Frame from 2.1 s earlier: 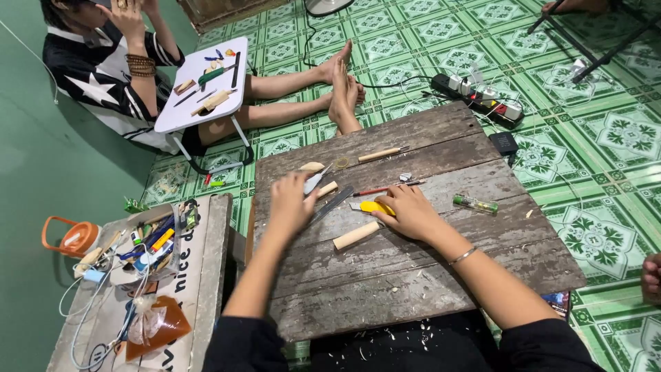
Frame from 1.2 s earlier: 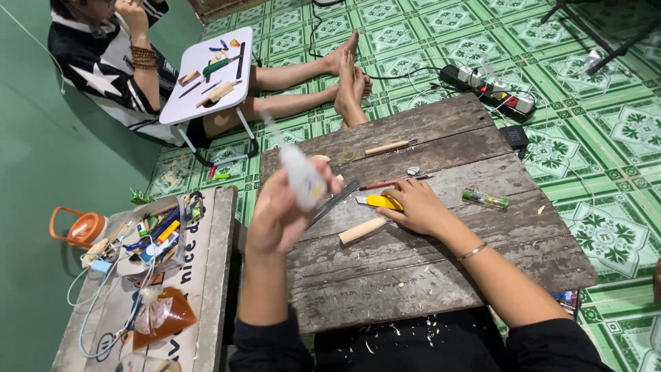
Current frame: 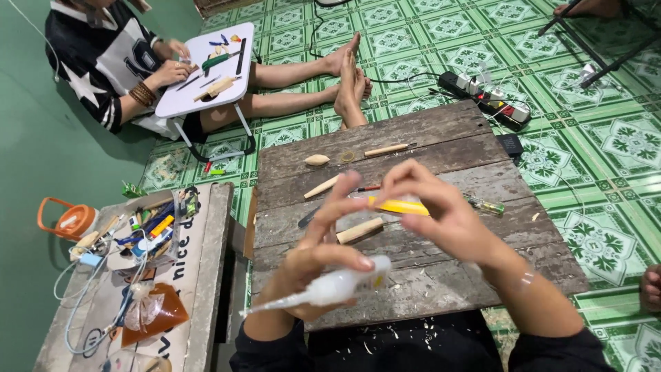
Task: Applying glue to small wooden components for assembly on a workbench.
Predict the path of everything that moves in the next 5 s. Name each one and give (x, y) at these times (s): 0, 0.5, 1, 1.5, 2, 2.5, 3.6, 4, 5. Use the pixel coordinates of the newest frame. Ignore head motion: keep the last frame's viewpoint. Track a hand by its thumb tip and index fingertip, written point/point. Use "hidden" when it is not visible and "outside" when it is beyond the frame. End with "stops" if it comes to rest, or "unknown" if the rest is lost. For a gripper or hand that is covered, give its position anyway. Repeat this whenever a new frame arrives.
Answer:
small white glue bottle with thin nozzle: (339, 284) (349, 285) (376, 289) (387, 240) (405, 159) (395, 167) (389, 178) (389, 177) (400, 161)
left hand: (369, 304)/(367, 272) (337, 314)/(293, 216) unknown
right hand: (400, 223)/(377, 209) (388, 295)/(379, 273) (395, 307)/(396, 283) (400, 259)/(402, 230) (418, 153)/(419, 147) (401, 165)/(401, 158) (390, 181)/(388, 170) (390, 180)/(390, 166) (404, 158)/(404, 150)

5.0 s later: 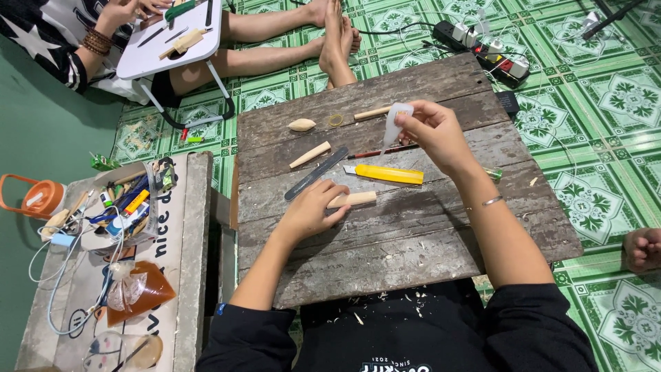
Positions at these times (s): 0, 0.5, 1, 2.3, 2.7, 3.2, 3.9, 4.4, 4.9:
small white glue bottle with thin nozzle: (396, 123) (404, 114) (412, 107) (382, 136) (380, 138) (367, 152) (363, 171) stops
left hand: (345, 210)/(347, 194) (343, 207)/(345, 192) (342, 206)/(344, 188) (342, 200)/(346, 184) (342, 199)/(347, 183) (354, 181)/(353, 156) (357, 183)/(349, 162) (361, 185)/(357, 164) (361, 182)/(358, 162)
right hand: (400, 119)/(400, 110) (409, 108)/(408, 104) (421, 98)/(419, 95) (380, 131)/(379, 127) (379, 135)/(379, 131) (368, 152)/(365, 145) (374, 177)/(364, 164) (373, 182)/(366, 169) (372, 184)/(365, 171)

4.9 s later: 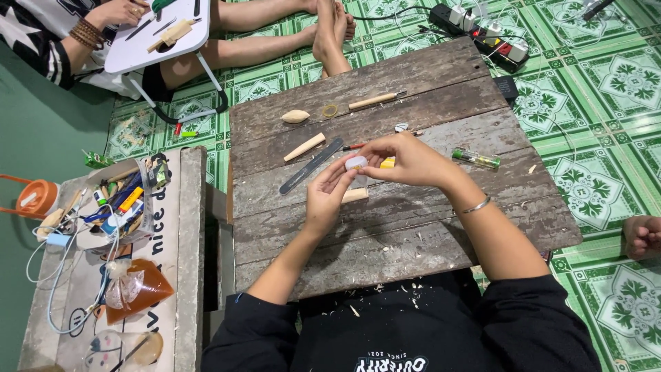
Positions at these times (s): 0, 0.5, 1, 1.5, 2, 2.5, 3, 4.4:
small white glue bottle with thin nozzle: (355, 163) (355, 163) (356, 163) (356, 163) (356, 162) (355, 164) (353, 163) (386, 114)
left hand: (356, 172)/(353, 151) (355, 171)/(352, 150) (356, 171)/(353, 150) (356, 172)/(352, 150) (356, 172)/(353, 150) (354, 172)/(351, 152) (353, 170)/(351, 152) (334, 168)/(332, 154)
right hand: (367, 174)/(359, 161) (367, 171)/(359, 159) (367, 172)/(360, 160) (366, 174)/(360, 162) (367, 173)/(360, 160) (364, 171)/(358, 162) (364, 169)/(354, 162) (393, 117)/(390, 102)

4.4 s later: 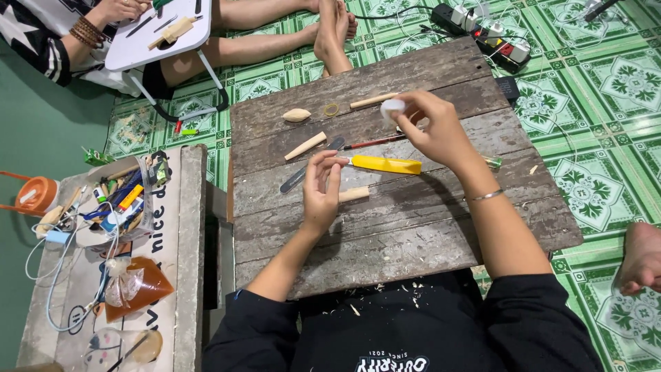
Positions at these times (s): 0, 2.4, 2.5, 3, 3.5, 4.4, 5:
small white glue bottle with thin nozzle: (391, 112) (311, 287) (313, 289) (316, 292) (326, 292) (371, 196) (343, 154)
left hand: (338, 166)/(336, 151) (282, 346)/(335, 284) (284, 349)/(336, 286) (290, 357)/(340, 288) (307, 359)/(341, 290) (359, 255)/(361, 182) (336, 163)/(326, 139)

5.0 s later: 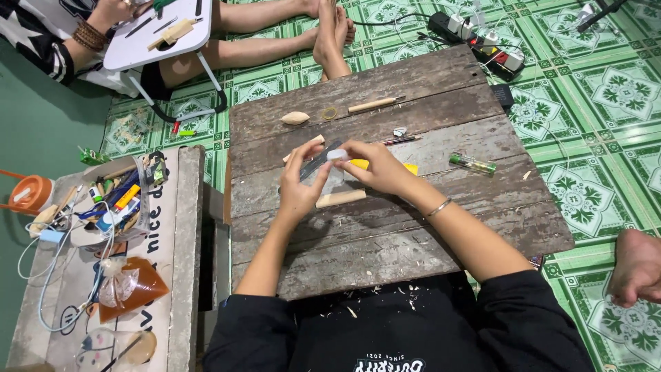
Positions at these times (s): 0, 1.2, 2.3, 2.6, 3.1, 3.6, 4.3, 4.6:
left hand: (330, 165)/(319, 142) (339, 163)/(339, 142) (336, 165)/(337, 143) stops

